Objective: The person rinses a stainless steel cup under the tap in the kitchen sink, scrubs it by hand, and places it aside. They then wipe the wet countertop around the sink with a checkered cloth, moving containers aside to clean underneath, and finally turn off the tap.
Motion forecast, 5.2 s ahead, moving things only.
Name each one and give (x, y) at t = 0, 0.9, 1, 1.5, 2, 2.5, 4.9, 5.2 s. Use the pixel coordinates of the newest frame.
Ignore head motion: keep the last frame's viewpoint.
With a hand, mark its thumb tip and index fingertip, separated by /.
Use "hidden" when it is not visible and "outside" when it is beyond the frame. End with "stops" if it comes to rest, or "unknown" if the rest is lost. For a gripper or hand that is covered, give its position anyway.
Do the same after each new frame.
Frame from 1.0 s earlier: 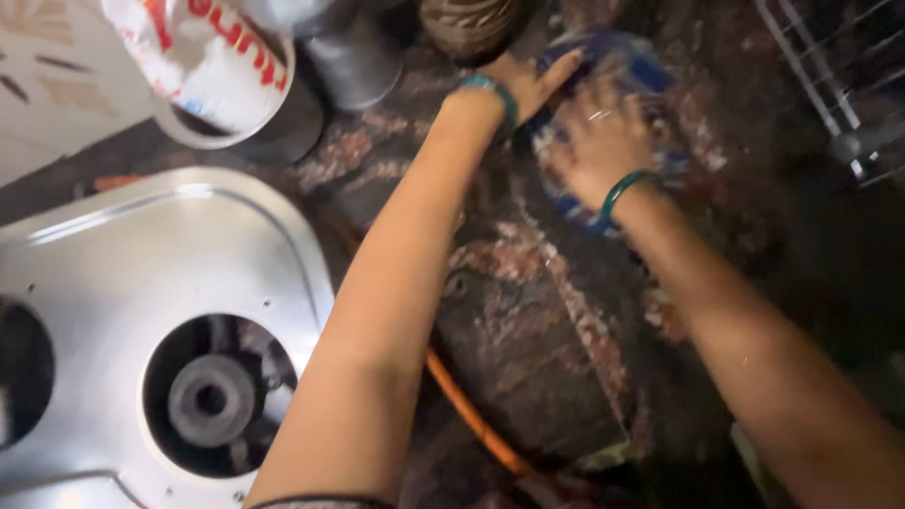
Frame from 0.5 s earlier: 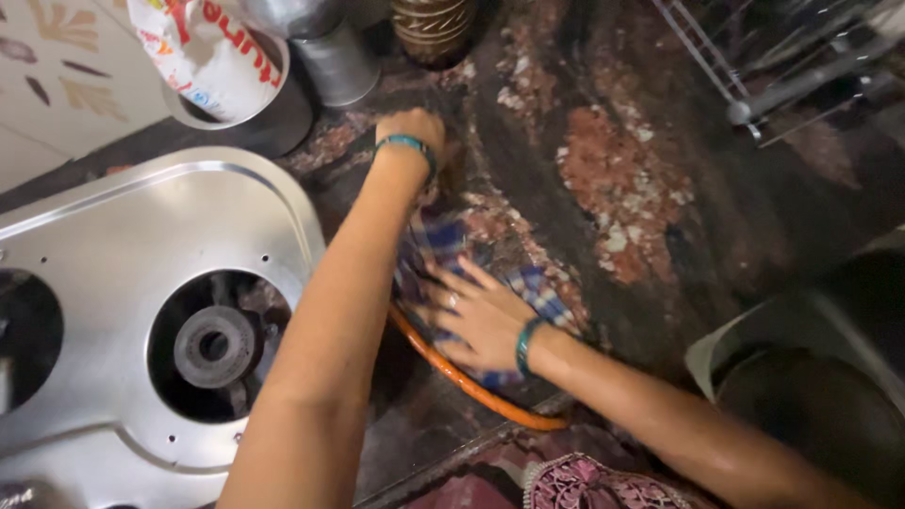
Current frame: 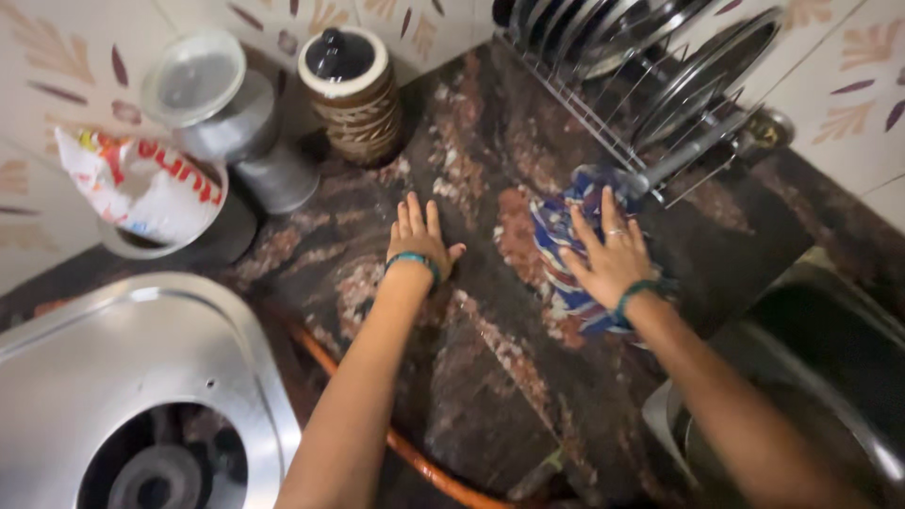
blue checkered cloth: (587, 254) (542, 254) (549, 287) (547, 175) (554, 351) outside outside outside
left hand: (466, 245)/(428, 195) (473, 214)/(435, 174) (472, 214)/(434, 175) (474, 213)/(436, 175) (513, 239)/(494, 195) (708, 505)/(699, 471) outside outside
right hand: (558, 254)/(568, 205) (509, 267)/(525, 216) (519, 302)/(533, 249) (526, 171)/(546, 130) (534, 385)/(539, 323) outside unknown

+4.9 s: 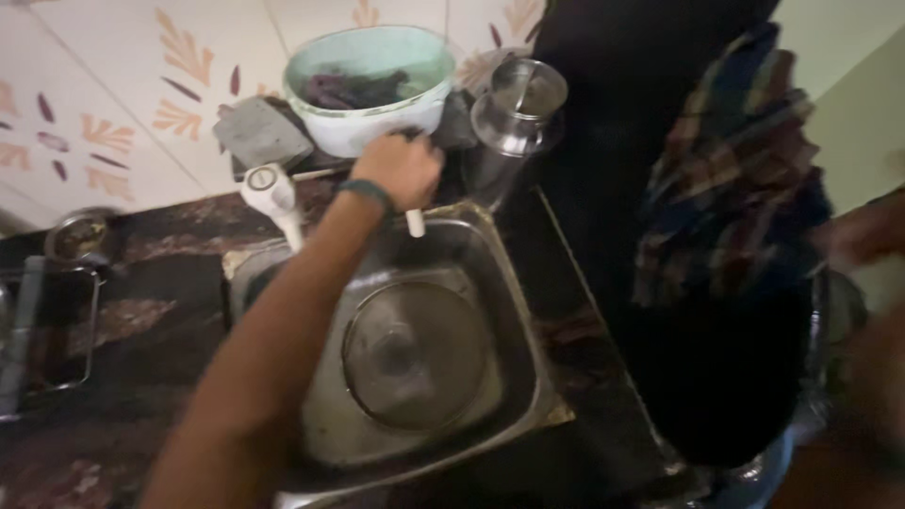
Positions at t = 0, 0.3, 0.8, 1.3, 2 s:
black tap knob: (410, 141) (413, 144) (426, 171) (423, 180) (419, 151)
left hand: (425, 183)/(421, 170) (436, 138)/(419, 152) (410, 259)/(419, 266) (458, 245)/(447, 248) (423, 272)/(417, 271)

